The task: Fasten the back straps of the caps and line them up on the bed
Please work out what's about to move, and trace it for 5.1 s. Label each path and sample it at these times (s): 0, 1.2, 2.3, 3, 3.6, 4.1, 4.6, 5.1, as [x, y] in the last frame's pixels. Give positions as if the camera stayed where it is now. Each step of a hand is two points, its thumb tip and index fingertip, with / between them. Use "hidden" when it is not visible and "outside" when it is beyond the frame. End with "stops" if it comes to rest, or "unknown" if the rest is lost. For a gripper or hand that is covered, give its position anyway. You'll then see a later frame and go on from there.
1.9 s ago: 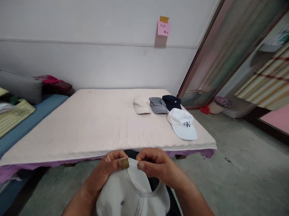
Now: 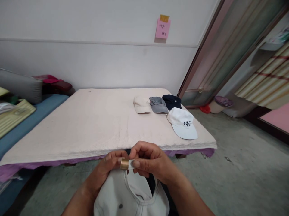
pale blue cap with a pony logo: [131, 194] [143, 191] [144, 200] [142, 196] [141, 186] [137, 164] [163, 137] [164, 120]
left hand: [126, 158]/[127, 164] [134, 157]/[134, 160] [137, 161]/[136, 162] [132, 151]/[133, 154] [130, 144]/[129, 147] [118, 135]/[121, 136] [140, 127]/[143, 125] [145, 120]/[146, 121]
right hand: [135, 163]/[133, 158] [147, 159]/[143, 155] [143, 163]/[140, 154] [141, 155]/[139, 151] [148, 146]/[145, 144] [165, 163]/[162, 161] [173, 125]/[172, 126] [170, 115]/[169, 113]

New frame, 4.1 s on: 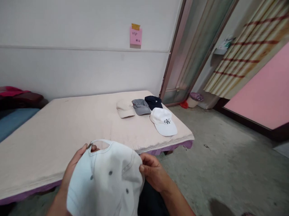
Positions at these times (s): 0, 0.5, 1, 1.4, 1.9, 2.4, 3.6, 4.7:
pale blue cap with a pony logo: [107, 179] [138, 141] [144, 122] [143, 123] [139, 125] [139, 125] [139, 125] [131, 133]
left hand: [92, 148]/[95, 149] [119, 134]/[123, 131] [128, 125]/[129, 125] [130, 137]/[131, 137] [125, 143]/[126, 143] [103, 142]/[93, 134] [102, 137]/[101, 144] [118, 131]/[123, 134]
right hand: [140, 168]/[140, 166] [149, 127]/[150, 128] [150, 116]/[150, 115] [151, 130]/[151, 127] [152, 132]/[152, 130] [133, 133]/[137, 122] [121, 131]/[122, 136] [132, 135]/[134, 139]

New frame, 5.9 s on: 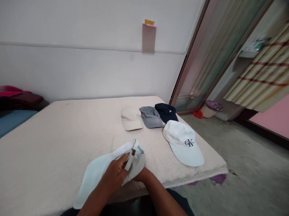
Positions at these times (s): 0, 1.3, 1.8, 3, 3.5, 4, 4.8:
pale blue cap with a pony logo: [108, 168] [110, 167] [117, 170] hidden [85, 177] [99, 172] [35, 153]
left hand: [126, 165]/[134, 156] [130, 154]/[134, 152] [131, 162]/[137, 160] unknown
right hand: [119, 173]/[113, 168] [136, 147]/[135, 149] [136, 155]/[133, 157] [127, 169]/[121, 157] [120, 158]/[111, 154] [118, 150]/[113, 153] [112, 149]/[109, 150]

